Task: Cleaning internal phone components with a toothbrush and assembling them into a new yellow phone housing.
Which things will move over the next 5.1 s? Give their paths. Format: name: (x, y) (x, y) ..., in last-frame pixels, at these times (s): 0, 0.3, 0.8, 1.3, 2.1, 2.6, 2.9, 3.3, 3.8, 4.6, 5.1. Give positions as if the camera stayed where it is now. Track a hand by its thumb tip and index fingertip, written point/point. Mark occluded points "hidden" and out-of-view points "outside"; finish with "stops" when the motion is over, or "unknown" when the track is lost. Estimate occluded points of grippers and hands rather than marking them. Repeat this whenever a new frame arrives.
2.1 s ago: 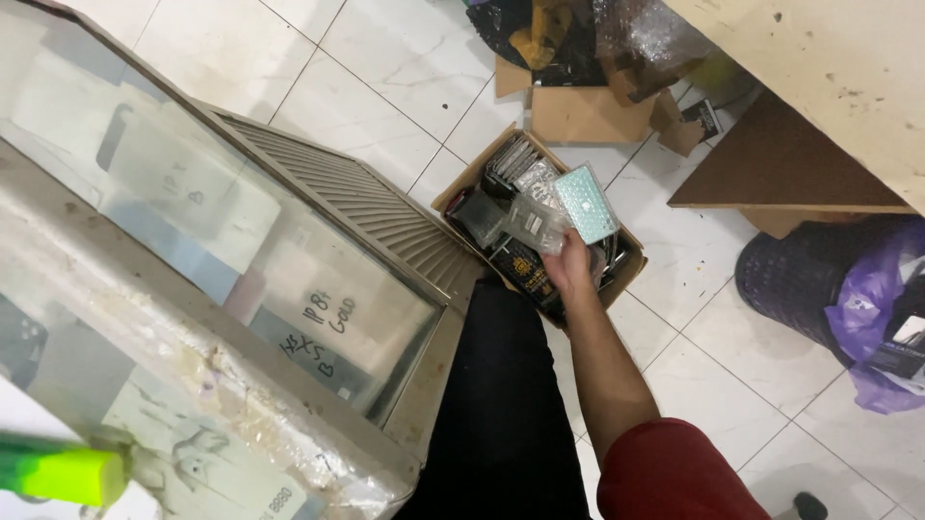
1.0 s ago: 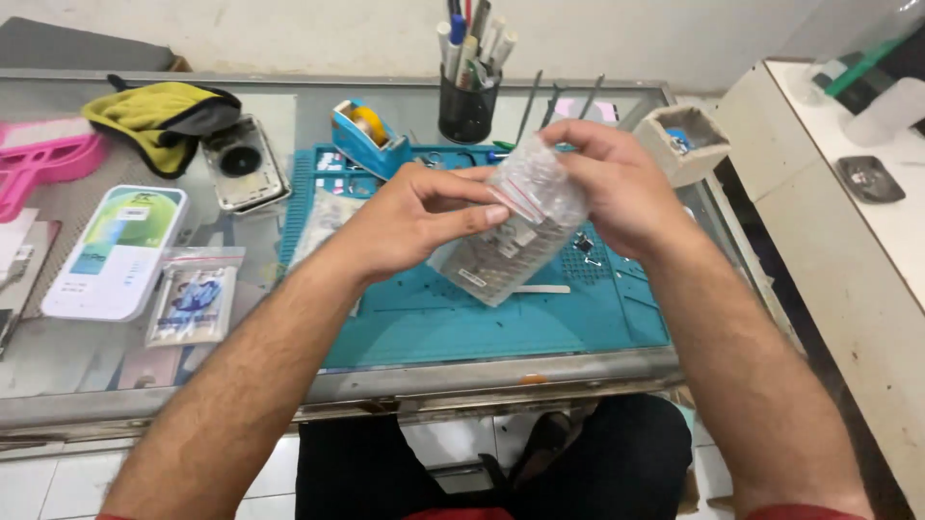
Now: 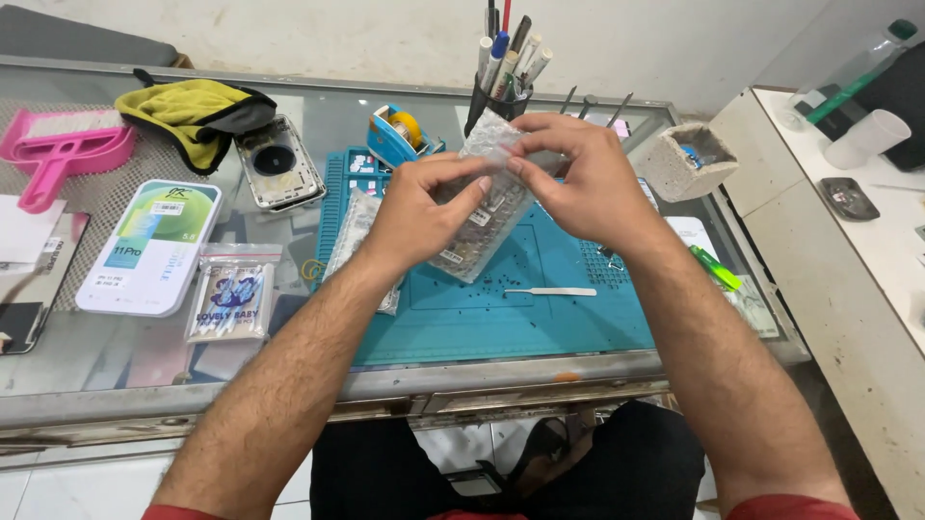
bubble wrap pouch with barcode labels: (484, 209) (476, 182) (474, 174) (475, 175) (476, 181) (473, 178) (462, 186) (466, 192) (473, 201) (462, 194) (343, 115)
small clear zip bag: (499, 150) (544, 97) (550, 109) (536, 120) hidden hidden hidden hidden hidden hidden hidden
left hand: (494, 183)/(502, 162) (498, 198)/(467, 149) (492, 200)/(470, 124) (497, 203)/(461, 123) (502, 207)/(461, 104) (500, 203)/(448, 107) (498, 191)/(452, 102) (459, 152)/(466, 154) (443, 143)/(471, 156) (454, 151)/(461, 138) (303, 76)/(300, 59)
right hand: (514, 161)/(508, 155) (561, 104)/(558, 105) (574, 102)/(574, 108) (558, 111)/(557, 115) (500, 172)/(487, 172) (485, 155)/(481, 175) (486, 165)/(483, 152) (496, 164)/(489, 135) (508, 155)/(482, 156) (478, 143)/(476, 128) (426, 127)/(432, 140)

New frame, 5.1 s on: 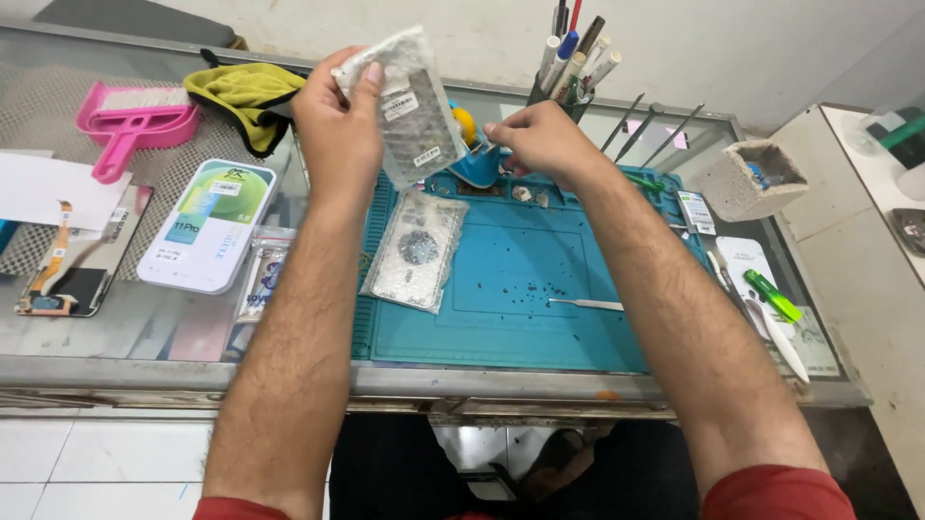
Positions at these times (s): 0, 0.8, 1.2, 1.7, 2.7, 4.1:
bubble wrap pouch with barcode labels: (409, 110) (436, 138) (442, 150) (453, 152) (495, 151) (668, 254)
bubble-wrapped phone housing: (416, 250) (416, 250) (416, 250) (416, 250) (416, 250) (611, 262)
left hand: (376, 68)/(374, 51) (420, 100)/(418, 87) (427, 111)/(429, 96) (443, 122)/(444, 95) (484, 142)/(487, 111) (605, 279)/(550, 201)
right hand: (487, 127)/(489, 141) (505, 152)/(502, 147) (500, 159)/(497, 156) (523, 147)/(524, 144) (497, 139)/(499, 143) (683, 275)/(680, 245)

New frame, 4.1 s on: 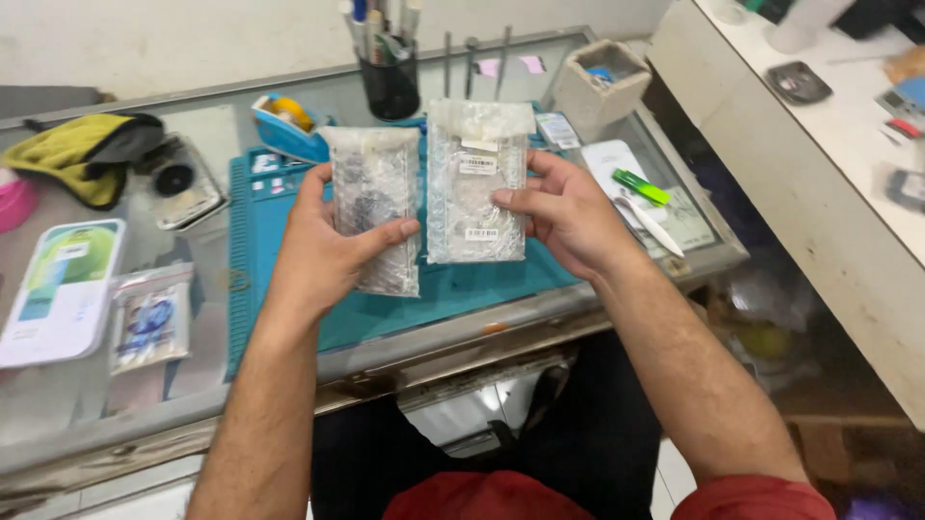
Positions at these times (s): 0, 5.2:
right hand: (492, 198)/(490, 170) (650, 374)/(653, 366)

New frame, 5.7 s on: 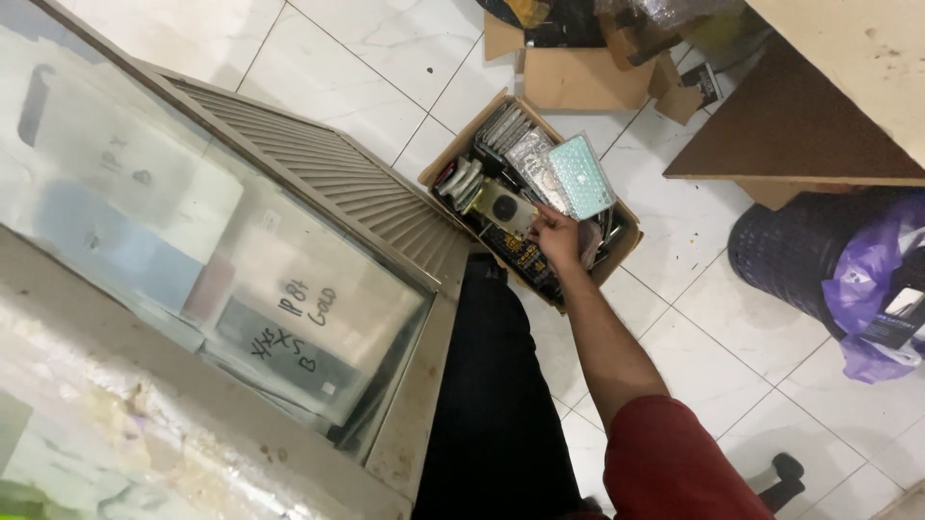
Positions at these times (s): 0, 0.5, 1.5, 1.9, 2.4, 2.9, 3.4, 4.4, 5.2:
yellow phone housing: (507, 209) (596, 226) hidden outside outside outside outside outside outside
right hand: (534, 213)/(539, 199) (667, 259)/(682, 231) unknown

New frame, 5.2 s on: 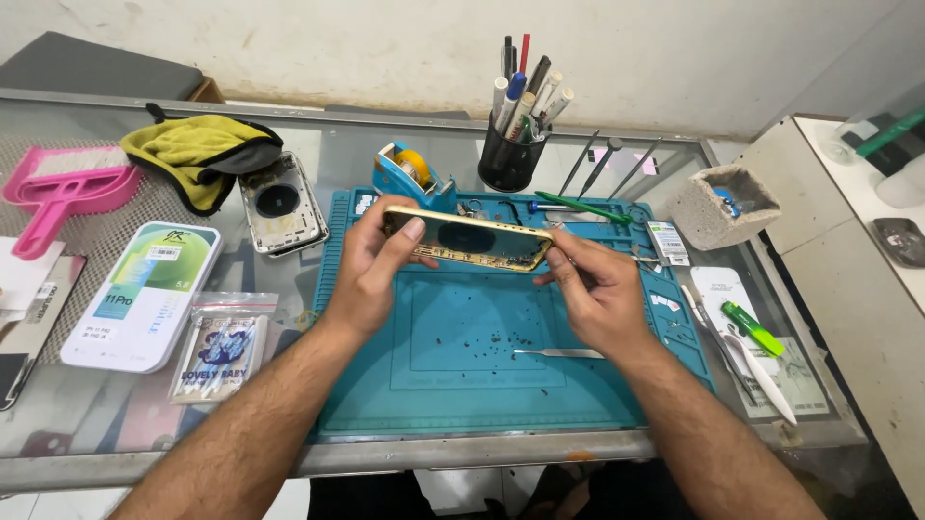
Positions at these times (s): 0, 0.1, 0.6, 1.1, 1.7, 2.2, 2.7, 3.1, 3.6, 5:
yellow phone housing: (468, 240) (467, 240) (471, 241) (472, 243) (485, 248) (488, 250) (482, 299) (446, 234) (436, 239) (454, 252)
thin black brush: (714, 339) (714, 339) (714, 339) (714, 339) (714, 339) (714, 339) (714, 339) (714, 339) (718, 331) (490, 330)
left hand: (414, 225)/(425, 217) (410, 219)/(427, 219) (401, 218)/(430, 229) (404, 218)/(436, 212) (404, 208)/(454, 222) (407, 215)/(455, 223) (449, 234)/(507, 286) (395, 198)/(475, 220) (402, 222)/(465, 207) (416, 221)/(486, 230)
right hand: (554, 256)/(546, 232) (555, 254)/(546, 230) (553, 250)/(536, 231) (557, 244)/(542, 221) (568, 236)/(555, 217) (572, 234)/(561, 215) (548, 238)/(536, 226) outside (724, 350)/(730, 341) (503, 342)/(487, 325)

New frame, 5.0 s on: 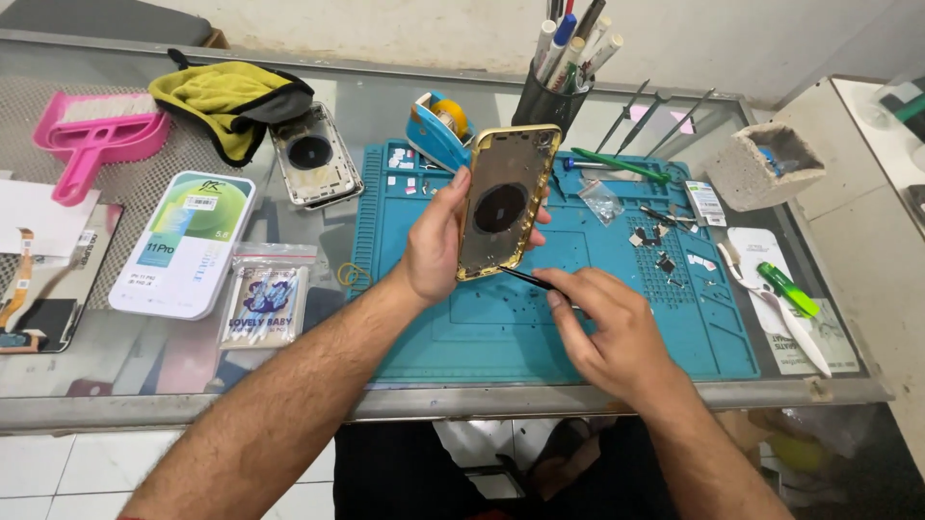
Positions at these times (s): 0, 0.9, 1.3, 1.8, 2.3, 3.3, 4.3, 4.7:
thin black brush: (538, 283) (518, 285) (511, 285) (522, 282) (575, 292) (833, 185) (794, 145) (824, 139)
left hand: (468, 171)/(537, 181) (475, 174)/(540, 185) (474, 173)/(535, 182) (462, 163)/(537, 186) (453, 161)/(529, 180) (461, 168)/(514, 165) stops
right hand: (551, 295)/(534, 278) (532, 292)/(516, 287) (527, 289)/(511, 283) (541, 287)/(526, 281) (604, 290)/(570, 283) (859, 208)/(841, 185) (798, 149)/(800, 143) (813, 144)/(809, 134)

